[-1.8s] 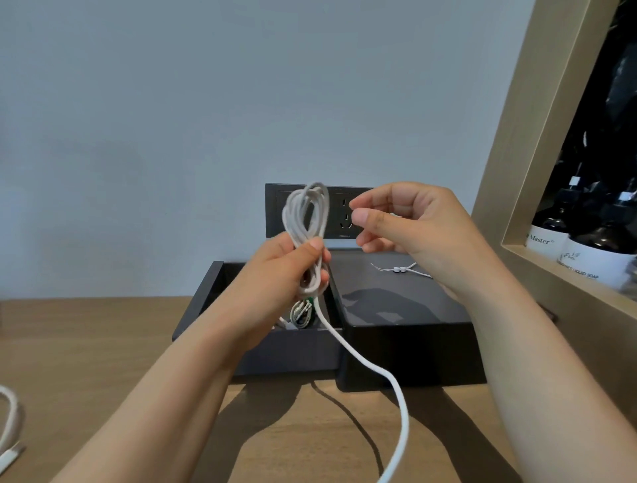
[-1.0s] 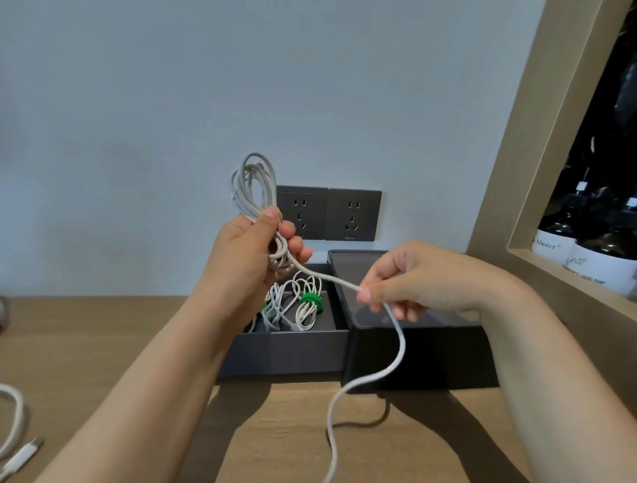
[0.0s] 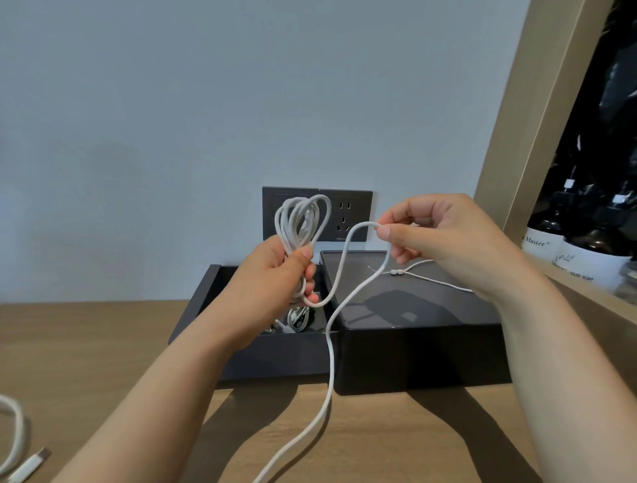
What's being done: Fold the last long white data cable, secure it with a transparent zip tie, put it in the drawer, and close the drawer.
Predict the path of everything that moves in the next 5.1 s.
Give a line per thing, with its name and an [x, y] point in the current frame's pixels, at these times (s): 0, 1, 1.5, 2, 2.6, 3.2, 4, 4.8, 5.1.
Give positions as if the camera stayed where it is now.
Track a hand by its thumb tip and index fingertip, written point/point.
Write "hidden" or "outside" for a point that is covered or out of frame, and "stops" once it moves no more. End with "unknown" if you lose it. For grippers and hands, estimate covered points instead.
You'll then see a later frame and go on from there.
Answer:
long white data cable: [299, 242] [341, 266] [340, 261] [313, 237] [248, 199] [249, 198] [292, 236] [328, 252] [313, 244]
left hand: [309, 245]/[312, 261] [357, 273]/[367, 294] [351, 266]/[354, 288] [321, 244]/[336, 262] [266, 197]/[283, 209] [262, 200]/[278, 215] [306, 241]/[320, 262] [342, 259]/[352, 276] [324, 250]/[331, 272]
right hand: [377, 230]/[376, 232] [358, 220]/[357, 217] [353, 220]/[354, 219] [361, 208]/[356, 199] [310, 293]/[316, 316] [376, 269]/[384, 288] [363, 238]/[360, 245] [354, 223]/[359, 230] [359, 233]/[359, 229]

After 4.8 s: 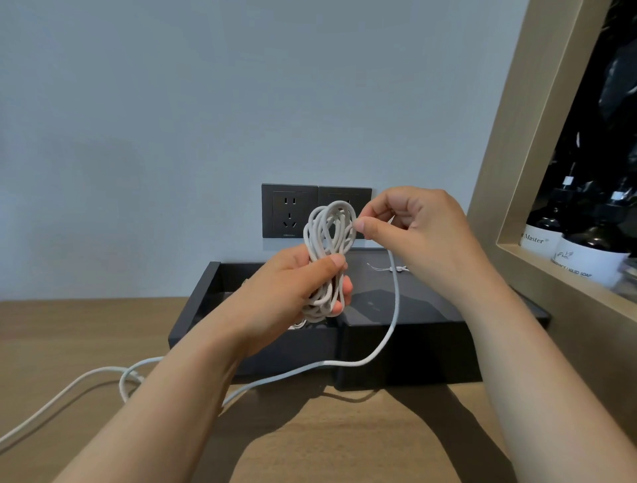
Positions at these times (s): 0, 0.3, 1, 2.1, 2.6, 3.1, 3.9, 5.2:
long white data cable: [327, 249] [312, 241] [322, 247] [281, 213] [245, 196] [239, 191] [255, 205] [312, 245]
left hand: [341, 255]/[351, 273] [323, 247]/[330, 269] [343, 250]/[348, 268] [299, 217]/[310, 240] [267, 197]/[277, 215] [262, 190]/[268, 207] [272, 207]/[278, 220] [330, 245]/[335, 266]
right hand: [353, 220]/[358, 227] [358, 230]/[359, 225] [359, 214]/[357, 215] [344, 223]/[354, 243] [288, 291]/[288, 295] [327, 283]/[332, 292] [371, 244]/[367, 247] [356, 217]/[355, 222]

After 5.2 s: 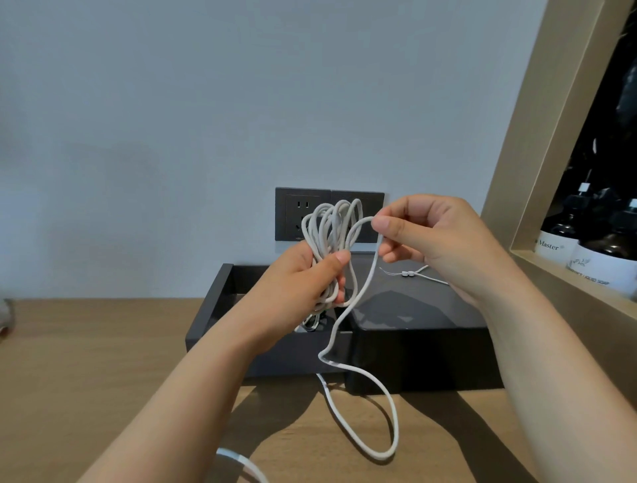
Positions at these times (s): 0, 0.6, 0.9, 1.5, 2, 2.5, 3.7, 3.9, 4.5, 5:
long white data cable: [328, 249] [348, 263] [349, 263] [272, 205] [248, 192] [272, 210] [326, 245] [337, 253] [350, 264] [353, 266]
left hand: [346, 249]/[350, 270] [376, 273]/[370, 286] [372, 272]/[373, 284] [298, 206]/[305, 227] [274, 192]/[278, 209] [295, 215]/[303, 236] [348, 254]/[346, 270] [361, 262]/[355, 279] [376, 278]/[367, 298] [378, 282]/[366, 307]
right hand: [372, 221]/[372, 226] [369, 220]/[370, 222] [369, 216]/[369, 220] [349, 252]/[347, 258] [331, 319]/[333, 318] [389, 237]/[392, 254] [380, 213]/[369, 221] [376, 215]/[363, 220] [375, 231]/[373, 231] [377, 235]/[375, 229]

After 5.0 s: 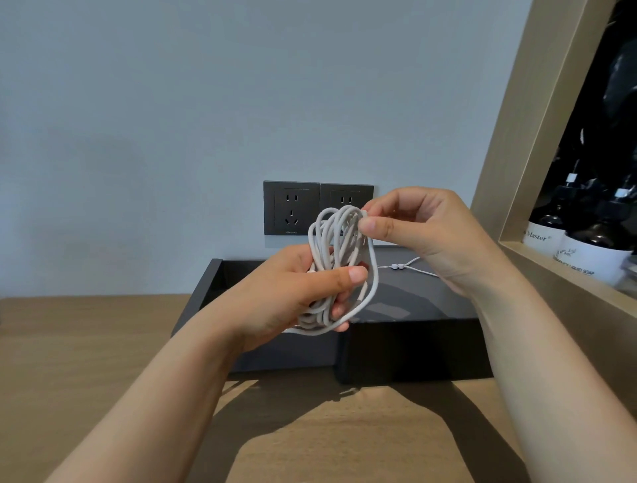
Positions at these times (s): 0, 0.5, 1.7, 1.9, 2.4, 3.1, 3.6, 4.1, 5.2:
long white data cable: [337, 259] [341, 265] [248, 196] [240, 193] [243, 194] [280, 221] [286, 228] [309, 247] [299, 231]
left hand: [363, 274]/[351, 300] [371, 281]/[374, 285] [275, 194]/[292, 212] [269, 189]/[287, 206] [275, 194]/[290, 210] [303, 237]/[311, 252] [306, 241]/[298, 258] [330, 262]/[322, 281] [326, 241]/[326, 260]
right hand: [360, 227]/[360, 222] [358, 231]/[370, 213] [325, 262]/[320, 266] [301, 287]/[297, 286] [345, 263]/[357, 273] [368, 234]/[370, 245] [362, 231]/[367, 246] [357, 221]/[358, 235] [356, 237]/[357, 249]

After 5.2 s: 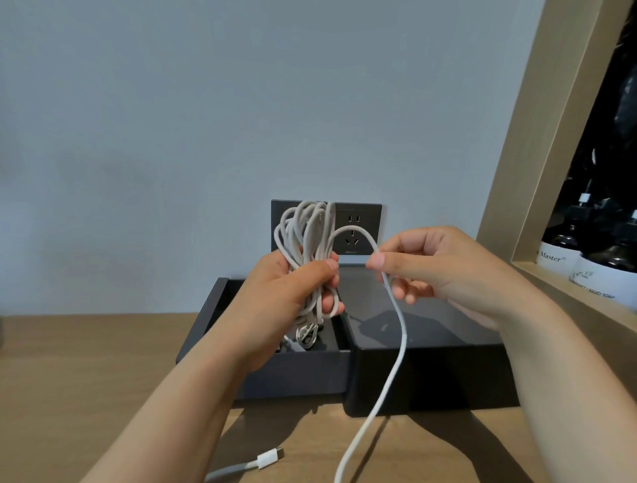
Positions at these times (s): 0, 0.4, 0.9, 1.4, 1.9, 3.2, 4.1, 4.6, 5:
long white data cable: [309, 254] [329, 274] [335, 281] [318, 266] [261, 219] [246, 222] [315, 269] [324, 268] [338, 283]
left hand: [337, 264]/[337, 285] [360, 286]/[361, 298] [364, 292]/[383, 304] [343, 271]/[344, 291] [299, 222]/[305, 234] [274, 222]/[279, 225] [340, 276]/[353, 296] [352, 280]/[383, 298] [370, 298]/[375, 311]
right hand: [368, 261]/[369, 273] [374, 242]/[373, 251] [375, 239]/[371, 247] [372, 241]/[363, 241] [335, 317]/[330, 329] [320, 353]/[332, 367] [372, 234]/[364, 246] [375, 231]/[374, 241] [369, 236]/[365, 248]

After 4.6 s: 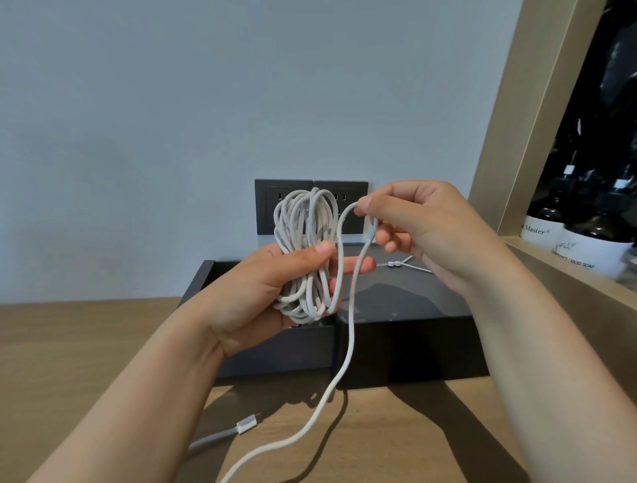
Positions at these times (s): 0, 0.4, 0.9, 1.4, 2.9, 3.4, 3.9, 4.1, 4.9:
long white data cable: [306, 243] [320, 258] [319, 259] [309, 248] [241, 213] [274, 229] [293, 239] [299, 245] [267, 233]
left hand: [333, 253]/[365, 271] [352, 272]/[358, 284] [348, 272]/[350, 290] [334, 258]/[339, 279] [269, 214]/[278, 234] [299, 236]/[301, 254] [319, 247]/[321, 259] [324, 254]/[327, 260] [284, 236]/[285, 244]
right hand: [357, 205]/[355, 215] [351, 209]/[347, 222] [344, 210]/[342, 224] [348, 204]/[340, 214] [358, 253]/[361, 261] [357, 236]/[348, 213] [353, 224]/[342, 210] [355, 221]/[347, 208] [372, 262]/[375, 276]

